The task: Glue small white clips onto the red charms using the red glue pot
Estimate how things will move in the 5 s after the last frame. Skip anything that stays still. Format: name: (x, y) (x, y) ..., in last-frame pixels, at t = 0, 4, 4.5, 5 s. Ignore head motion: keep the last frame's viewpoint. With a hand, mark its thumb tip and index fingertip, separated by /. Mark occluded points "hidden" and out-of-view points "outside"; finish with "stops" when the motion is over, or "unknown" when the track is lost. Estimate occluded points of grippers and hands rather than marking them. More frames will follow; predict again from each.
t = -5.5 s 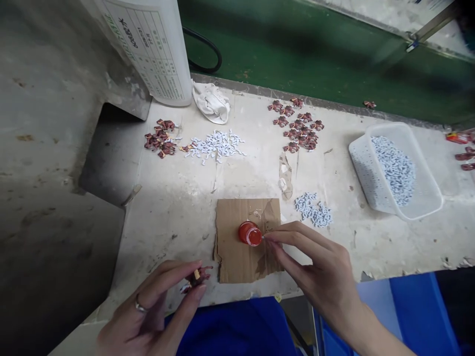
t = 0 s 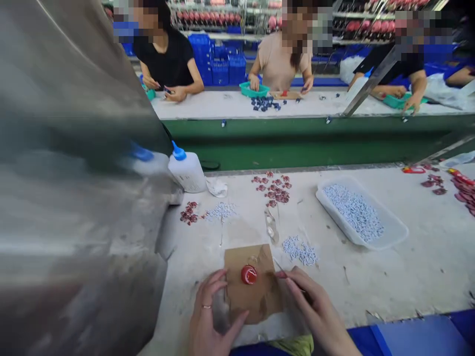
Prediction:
green-handled metal pick: (294, 283) hidden hidden (289, 293)
left hand: (236, 305)/(225, 284) (251, 294)/(238, 268) stops

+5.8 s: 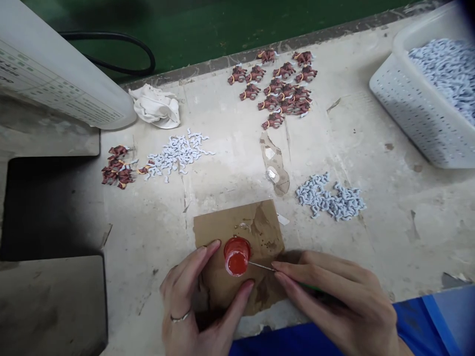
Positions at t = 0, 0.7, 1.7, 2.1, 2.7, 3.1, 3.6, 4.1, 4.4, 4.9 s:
green-handled metal pick: (297, 281) (298, 283) (299, 284) (300, 284) (298, 282) (294, 280) (295, 279) (292, 275) (292, 269) (288, 262)
right hand: (281, 274)/(273, 274) (282, 275)/(276, 276) (282, 275)/(274, 277) (283, 276)/(274, 279) (281, 273)/(273, 276) (276, 273)/(269, 277) (277, 272)/(269, 277) (273, 268)/(266, 274) (272, 260)/(266, 267) (271, 256)/(260, 258)

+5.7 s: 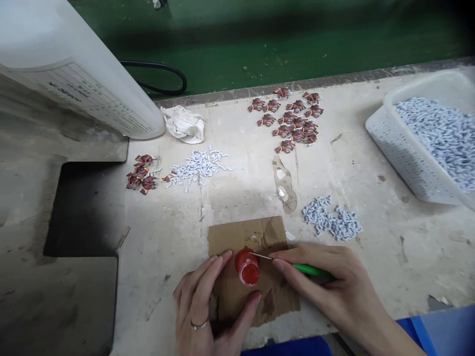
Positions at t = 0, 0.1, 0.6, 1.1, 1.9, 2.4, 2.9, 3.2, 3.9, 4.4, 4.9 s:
green-handled metal pick: (296, 266) (298, 268) (291, 252) (287, 259) (282, 235) (292, 240) (310, 251) (290, 250) (301, 252) (307, 250) (316, 263)
right hand: (277, 262)/(265, 265) (281, 264)/(269, 270) (277, 253)/(262, 254) (275, 257)/(258, 258) (272, 236)/(266, 240) (312, 256)/(275, 231) (338, 268)/(294, 241) (310, 261)/(275, 244) (321, 258)/(297, 250) (319, 251)/(297, 245) (324, 266)/(304, 257)

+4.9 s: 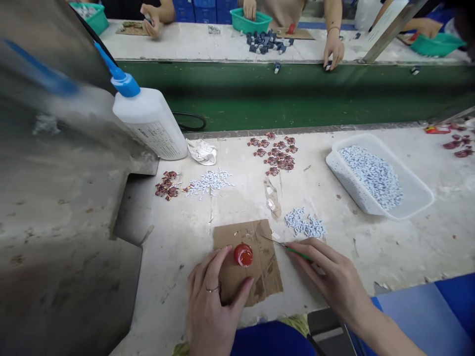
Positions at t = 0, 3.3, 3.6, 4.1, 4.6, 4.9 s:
small white clip: hidden hidden hidden hidden (269, 263) (255, 262)
right hand: (300, 253)/(287, 248) (321, 256)/(314, 248) (319, 253)/(311, 251) (318, 256)/(302, 250) (276, 262)/(274, 268) (264, 264)/(256, 268)

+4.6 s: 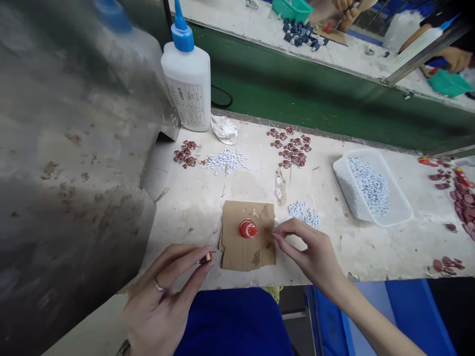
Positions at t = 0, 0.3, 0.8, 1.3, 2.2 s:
red charm: (206, 258) (205, 257) (205, 255) (209, 254) (243, 264)
small white clip: (272, 234) (262, 231) (256, 229) (257, 230) (264, 256)
left hand: (203, 268)/(206, 256) (203, 266)/(204, 253) (204, 264)/(205, 251) (208, 261)/(210, 250) (241, 268)/(246, 259)
right hand: (279, 234)/(276, 238) (269, 233)/(262, 235) (268, 233)/(257, 234) (268, 234)/(259, 234) (273, 261)/(268, 263)

